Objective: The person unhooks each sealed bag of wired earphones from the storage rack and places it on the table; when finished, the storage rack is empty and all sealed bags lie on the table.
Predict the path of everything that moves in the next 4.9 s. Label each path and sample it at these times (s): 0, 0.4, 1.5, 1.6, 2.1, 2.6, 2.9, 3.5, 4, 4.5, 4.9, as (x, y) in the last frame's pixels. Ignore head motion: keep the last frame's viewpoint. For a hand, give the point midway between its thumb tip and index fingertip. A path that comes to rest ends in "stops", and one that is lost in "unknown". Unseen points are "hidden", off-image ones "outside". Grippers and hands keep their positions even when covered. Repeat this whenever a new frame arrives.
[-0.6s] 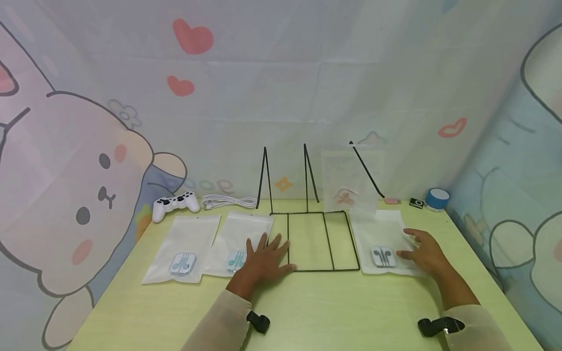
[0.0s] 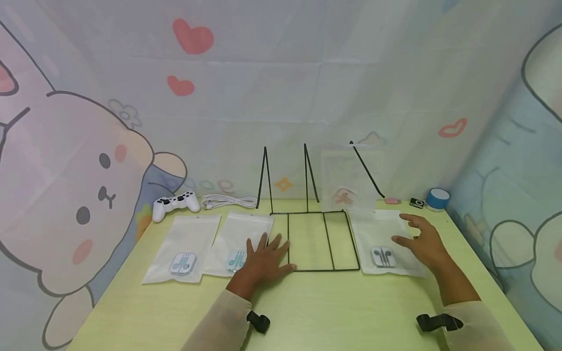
sealed bag with pink earphones: (352, 181) (352, 181) (351, 181) (352, 181) (350, 181) (355, 188) (361, 196) (368, 214) (376, 228) (381, 235) (388, 242)
right hand: (387, 222) (376, 204) (362, 185) (360, 184) (357, 185) (361, 192) (366, 199) (377, 218) (384, 230) (391, 239) (400, 247)

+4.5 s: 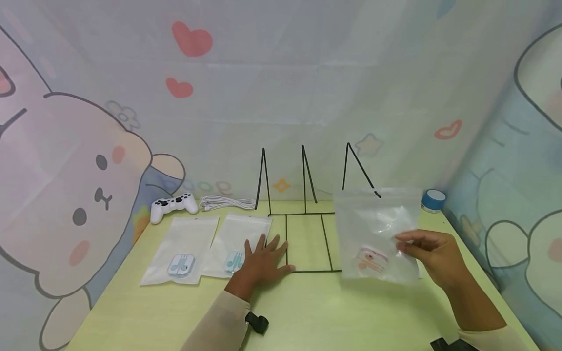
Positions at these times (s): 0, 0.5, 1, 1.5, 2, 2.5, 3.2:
sealed bag with pink earphones: (378, 235) (384, 242) (415, 248) (436, 232) (446, 233) (445, 241) (444, 251)
right hand: (388, 239) (397, 246) (426, 249) (439, 226) (443, 223) unknown

